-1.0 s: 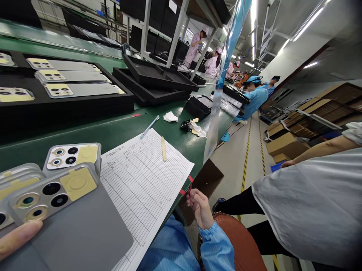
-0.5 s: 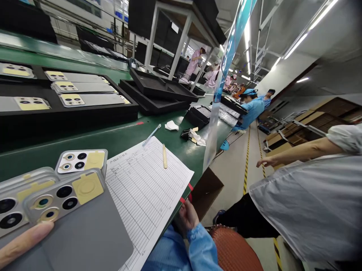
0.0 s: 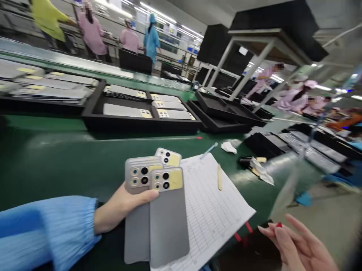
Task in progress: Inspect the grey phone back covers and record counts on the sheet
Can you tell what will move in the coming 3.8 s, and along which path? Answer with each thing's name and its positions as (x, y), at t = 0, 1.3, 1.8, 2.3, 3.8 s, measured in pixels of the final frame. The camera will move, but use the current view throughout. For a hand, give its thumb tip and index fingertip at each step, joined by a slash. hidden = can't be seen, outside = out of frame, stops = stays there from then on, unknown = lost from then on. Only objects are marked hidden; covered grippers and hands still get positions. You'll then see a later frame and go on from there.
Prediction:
stack of grey phone back covers: (140, 211) (135, 213) (138, 200) (141, 188) (140, 203)
grey phone back cover: (169, 217) (154, 218) hidden hidden hidden
light blue pen: (209, 151) (209, 151) hidden hidden (217, 138)
small red sticker: (279, 225) (169, 181) (29, 132) hidden hidden
left hand: (159, 184)/(158, 168) (156, 201)/(164, 173) unknown
right hand: (277, 232)/(290, 219) (166, 188)/(167, 182) (3, 124)/(51, 136) (37, 141)/(43, 137) (217, 143)/(214, 145)

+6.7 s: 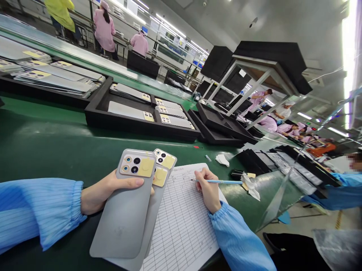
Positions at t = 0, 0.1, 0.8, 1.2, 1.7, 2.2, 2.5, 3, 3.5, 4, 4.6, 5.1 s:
stack of grey phone back covers: (129, 207) (129, 206) (129, 207) (129, 207) (129, 207) (128, 207) (128, 207) (129, 207) (128, 207) (129, 206) (132, 207) (141, 213)
light blue pen: (219, 181) (224, 179) (228, 169) (229, 185) (220, 172) (215, 165) (207, 158) (207, 155) (234, 160) (237, 168) (210, 161) (210, 161)
left hand: (147, 178)/(153, 179) (148, 178)/(152, 180) (148, 179)/(153, 178) (148, 179)/(152, 178) (147, 180)/(152, 176) (148, 180)/(153, 177) (148, 180)/(154, 177) (149, 179)/(154, 176) (149, 180)/(154, 177) (149, 180)/(152, 181) (147, 184)/(154, 178) (149, 197)/(157, 183)
right hand: (194, 172)/(202, 183) (205, 166)/(209, 179) (217, 159)/(217, 156) (224, 168)/(219, 168) (216, 166)/(217, 168) (213, 162)/(213, 163) (206, 154)/(208, 154) (205, 150)/(205, 151) (252, 147)/(237, 151) (261, 150)/(249, 163) (203, 151)/(203, 150) (157, 178)/(150, 168)

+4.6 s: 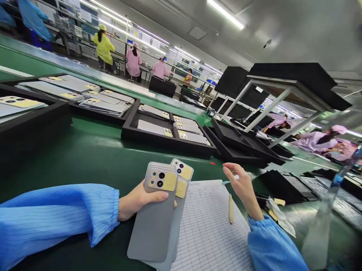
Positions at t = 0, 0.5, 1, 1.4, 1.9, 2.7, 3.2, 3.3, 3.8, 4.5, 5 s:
stack of grey phone back covers: (157, 214) (165, 220) (173, 213) (166, 215) (164, 213) (170, 220) (178, 207) (178, 208) (171, 215) (167, 227) (167, 227)
left hand: (171, 193)/(175, 189) (173, 206)/(177, 194) (168, 198)/(174, 191) (171, 204)/(179, 191) (174, 204)/(183, 186) (170, 196)/(180, 186) (167, 201)/(178, 196) (168, 204)/(179, 199) (170, 204)/(180, 195) (180, 227)/(197, 219) (181, 229)/(195, 223)
right hand: (221, 167)/(221, 166) (179, 189)/(172, 180) (195, 176)/(202, 161) (185, 192)/(179, 188) (169, 211)/(170, 191) (172, 201)/(170, 193) (201, 178)/(197, 173) (200, 176)/(200, 166) (189, 188)/(183, 187) (170, 201)/(169, 196) (181, 192)/(170, 194)

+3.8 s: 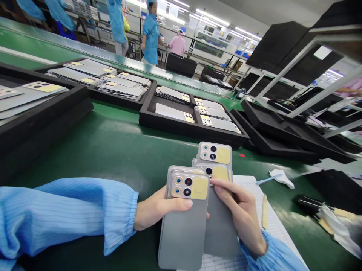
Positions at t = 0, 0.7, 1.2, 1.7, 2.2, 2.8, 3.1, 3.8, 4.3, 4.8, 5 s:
stack of grey phone back covers: (195, 215) (191, 228) (192, 230) (192, 230) (196, 224) (202, 215) (208, 213) (196, 223) (195, 223) (237, 197) (228, 201)
left hand: (195, 205)/(207, 194) (208, 234)/(229, 227) (211, 239)/(227, 231) (212, 235)/(229, 234) (203, 217)/(213, 192) (199, 203)/(207, 186) (201, 210)/(211, 193) (200, 210)/(210, 195) (201, 215)/(213, 198) (190, 179)/(182, 172) (188, 185)/(181, 143)
right hand: (217, 187)/(209, 183) (194, 199)/(192, 192) (207, 190)/(193, 190) (205, 195)/(196, 190) (200, 201)/(196, 185) (223, 185)/(219, 179) (234, 177)/(235, 161) (210, 190)/(199, 184) (196, 211)/(192, 190) (227, 185)/(223, 171) (212, 198)/(206, 194)

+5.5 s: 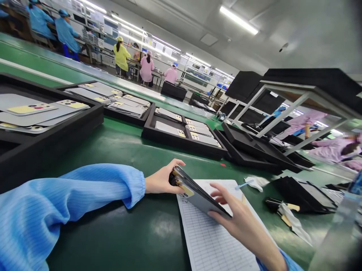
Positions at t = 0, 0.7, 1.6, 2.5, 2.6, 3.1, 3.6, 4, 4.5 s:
stack of grey phone back covers: (201, 196) (209, 194) (208, 196) (208, 197) (208, 195) (206, 196) (210, 218) (217, 202) (183, 181)
left hand: (184, 193)/(185, 167) (187, 192)/(187, 169) (186, 194)/(189, 175) (187, 196)/(190, 185) (187, 194)/(191, 185) (187, 195)/(185, 187) (191, 202)/(192, 196) (199, 189)/(202, 169) (201, 185)/(198, 177)
right hand: (214, 211)/(209, 187) (227, 206)/(229, 200) (273, 217)/(273, 221) (217, 207)/(218, 203) (218, 205)/(219, 205) (216, 208)/(217, 203) (237, 270)/(204, 207) (233, 220)/(198, 189) (175, 202)/(190, 167)

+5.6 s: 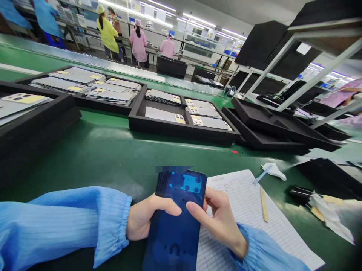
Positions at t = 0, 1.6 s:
left hand: (181, 212)/(196, 209) (175, 202)/(187, 204)
right hand: (188, 203)/(206, 215) (224, 171)/(220, 156)

